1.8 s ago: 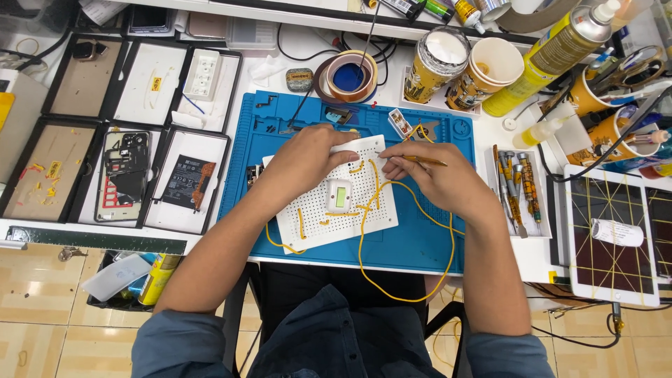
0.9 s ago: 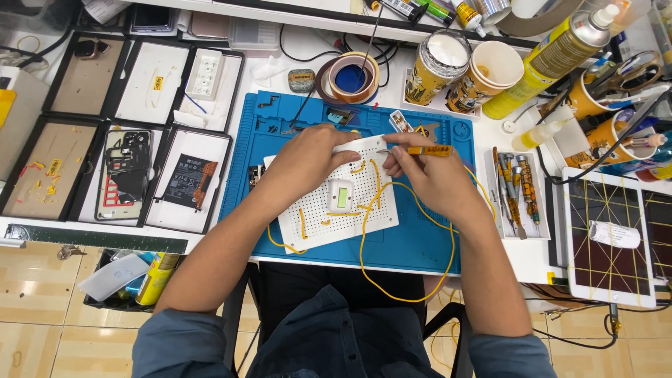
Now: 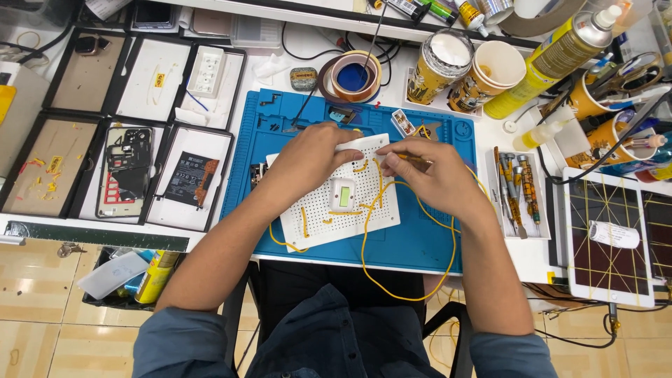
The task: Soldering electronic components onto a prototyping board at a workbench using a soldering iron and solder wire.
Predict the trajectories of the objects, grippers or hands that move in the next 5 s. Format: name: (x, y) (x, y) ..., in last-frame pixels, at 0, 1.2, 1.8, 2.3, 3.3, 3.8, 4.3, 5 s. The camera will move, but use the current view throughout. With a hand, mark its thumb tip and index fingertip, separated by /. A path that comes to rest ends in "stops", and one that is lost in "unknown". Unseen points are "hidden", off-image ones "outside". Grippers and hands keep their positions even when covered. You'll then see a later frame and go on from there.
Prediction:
orange-handled metal precision tool: (406, 158) (415, 162) (425, 136) (430, 136) (422, 148) (424, 146) (433, 138) (425, 147)
right hand: (388, 157)/(377, 153) (397, 157)/(383, 146) (405, 137)/(391, 147) (409, 135)/(397, 145) (401, 146)/(390, 153) (399, 143)/(393, 153) (412, 133)/(399, 141) (401, 145)/(391, 146)

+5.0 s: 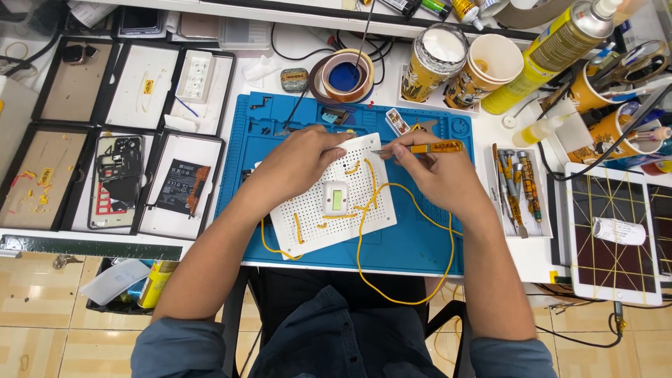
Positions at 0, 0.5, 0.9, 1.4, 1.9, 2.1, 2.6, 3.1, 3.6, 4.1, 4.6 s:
orange-handled metal precision tool: (419, 148) (415, 155) (407, 163) (416, 141) (402, 147) (404, 142) (416, 141) (419, 140) (416, 144) (403, 168) (445, 133)
right hand: (394, 147)/(384, 148) (392, 153)/(381, 150) (387, 159)/(378, 157) (394, 135)/(382, 146) (379, 141)/(378, 151) (387, 139)/(382, 148) (396, 130)/(391, 158) (395, 144)/(387, 146) (393, 144)/(384, 139) (386, 161)/(384, 155) (404, 133)/(398, 140)

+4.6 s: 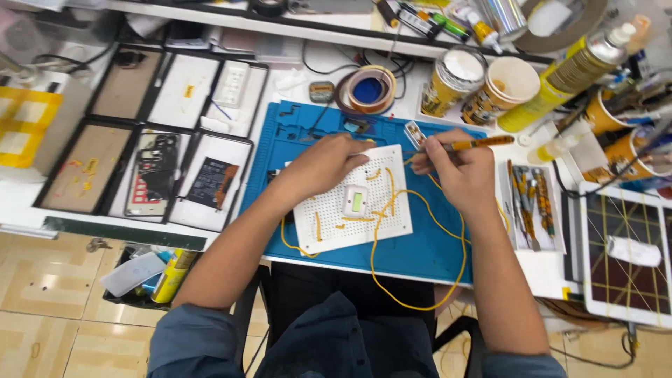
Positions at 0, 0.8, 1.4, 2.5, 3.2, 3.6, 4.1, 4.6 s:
orange-handled metal precision tool: (463, 145) (437, 154) (425, 168) (433, 159) (434, 174) (435, 167) (437, 146) (435, 158)
right hand: (423, 143)/(418, 149) (410, 153)/(406, 159) (403, 160)/(397, 164) (411, 152)/(401, 142) (405, 167)/(395, 163) (407, 165)/(396, 160) (406, 149)/(399, 161) (407, 159)/(400, 159)

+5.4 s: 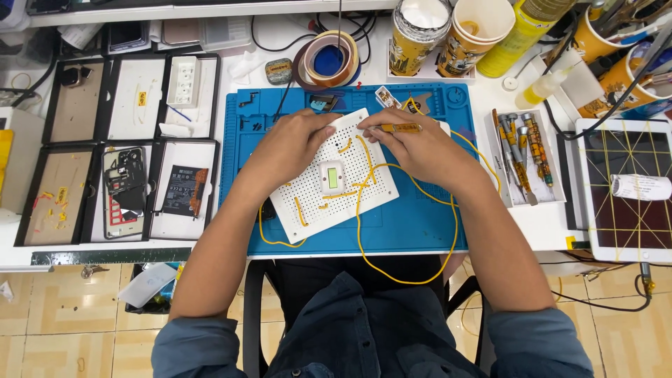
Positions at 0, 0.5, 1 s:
orange-handled metal precision tool: (391, 128) (393, 142) (409, 109)
left hand: (332, 126)/(339, 115) (330, 121)/(333, 119) (296, 106)/(297, 113)
right hand: (377, 131)/(358, 129) (380, 140)/(361, 145) (378, 123)/(371, 119)

